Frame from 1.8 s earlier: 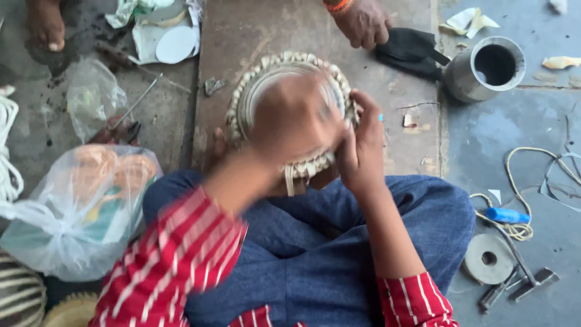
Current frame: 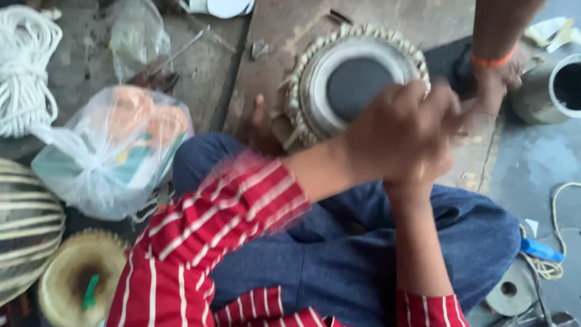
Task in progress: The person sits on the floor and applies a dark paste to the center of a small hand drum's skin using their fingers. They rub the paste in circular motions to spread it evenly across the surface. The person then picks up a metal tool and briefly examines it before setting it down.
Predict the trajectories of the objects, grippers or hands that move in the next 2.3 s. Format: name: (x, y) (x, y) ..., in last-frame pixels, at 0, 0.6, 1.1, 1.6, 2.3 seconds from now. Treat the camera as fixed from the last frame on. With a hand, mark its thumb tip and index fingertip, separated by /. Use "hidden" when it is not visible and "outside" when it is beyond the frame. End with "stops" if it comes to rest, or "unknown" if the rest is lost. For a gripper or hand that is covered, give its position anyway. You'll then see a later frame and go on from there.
small tabla hand drum: (359, 93) (331, 117) (349, 76) (349, 81) (349, 81)
left hand: (418, 51)/(424, 7) (400, 87)/(408, 42) (424, 56)/(438, 4) (431, 26)/outside outside
right hand: (420, 121)/(450, 94) (411, 135)/(427, 112) (418, 102)/(432, 77) (303, 163)/(324, 132) (277, 231)/(275, 209)

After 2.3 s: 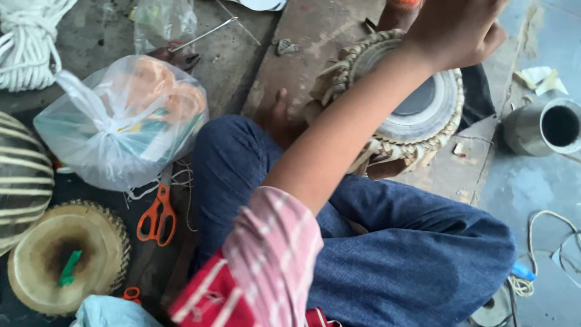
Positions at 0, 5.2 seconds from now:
left hand: (495, 22)/outside (477, 28)/outside
right hand: (305, 237)/(304, 214) (446, 145)/(453, 120)

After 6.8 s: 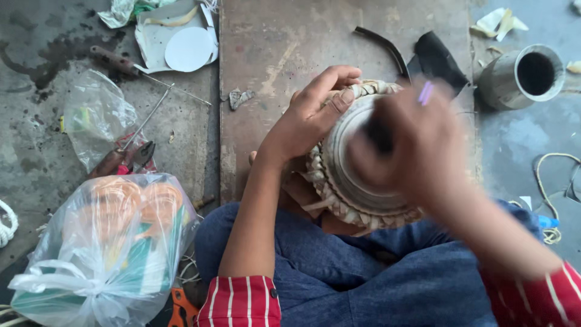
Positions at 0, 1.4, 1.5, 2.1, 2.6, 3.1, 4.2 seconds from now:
small tabla hand drum: (377, 153) (389, 160) (389, 156) (387, 155) (389, 155) (381, 156) (377, 152)
smooth black polishing stone: (381, 132) (443, 85) hidden hidden hidden (410, 124) (412, 80)
left hand: (353, 95)/(358, 73) (346, 99)/(357, 79) (346, 102)/(358, 82) (343, 108)/(359, 87) (339, 107)/(354, 84) (336, 97)/(350, 79) (334, 101)/(347, 85)
right hand: (369, 126)/(389, 113) (402, 100)/(408, 93) (362, 193)/(366, 182) (363, 200)/(359, 188) (369, 191)/(362, 174) (383, 126)/(384, 108) (375, 103)/(380, 102)

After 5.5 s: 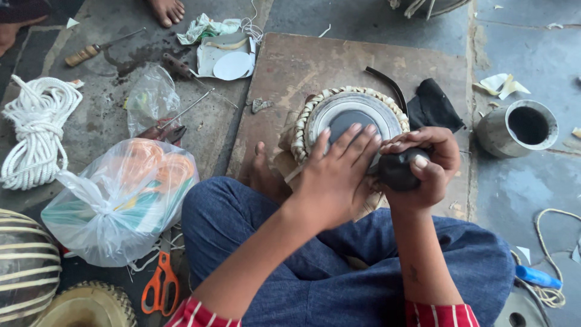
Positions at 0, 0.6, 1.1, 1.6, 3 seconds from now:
smooth black polishing stone: (399, 170) (374, 155) hidden hidden hidden
left hand: (367, 177)/(371, 134) (345, 126)/(358, 100) (393, 109)/(380, 89) (375, 111)/(382, 50) (385, 95)/(372, 55)
right hand: (419, 161)/(412, 142) (380, 147)/(406, 122) (412, 144)/(416, 115) (401, 146)/(405, 127) (414, 150)/(425, 127)

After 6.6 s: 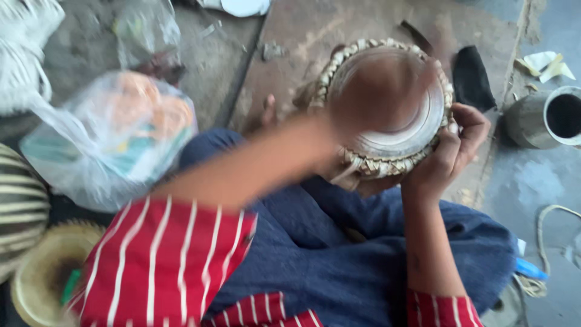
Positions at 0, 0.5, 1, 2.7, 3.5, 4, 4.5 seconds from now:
small tabla hand drum: (383, 109) (386, 106) (384, 104) (389, 109) (384, 94) (387, 106) (387, 106)
right hand: (451, 124)/(455, 105) (448, 124)/(455, 104) (448, 127)/(457, 110) (447, 128)/(464, 103) (456, 98)/(471, 86) (451, 126)/(522, 105) (370, 173)/(428, 129)

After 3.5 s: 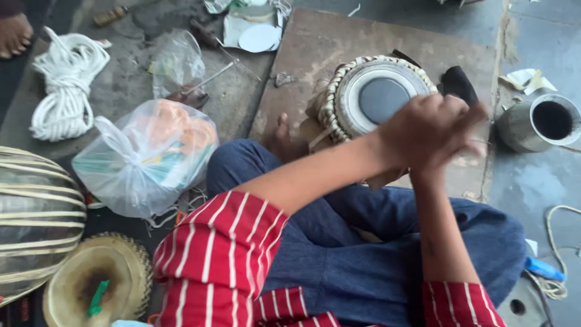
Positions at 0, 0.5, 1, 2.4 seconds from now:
small tabla hand drum: (379, 107) (381, 110) (381, 110) (351, 145)
black rubber sheet for paste: (458, 85) (458, 85) (458, 85) (454, 125)
left hand: (466, 79)/(455, 58) (397, 249)/(385, 239) (379, 252)/(383, 249) (300, 207)/(301, 198)
right hand: (443, 108)/(455, 97) (437, 125)/(492, 103) (372, 166)/(412, 120) (493, 119)/(493, 119)

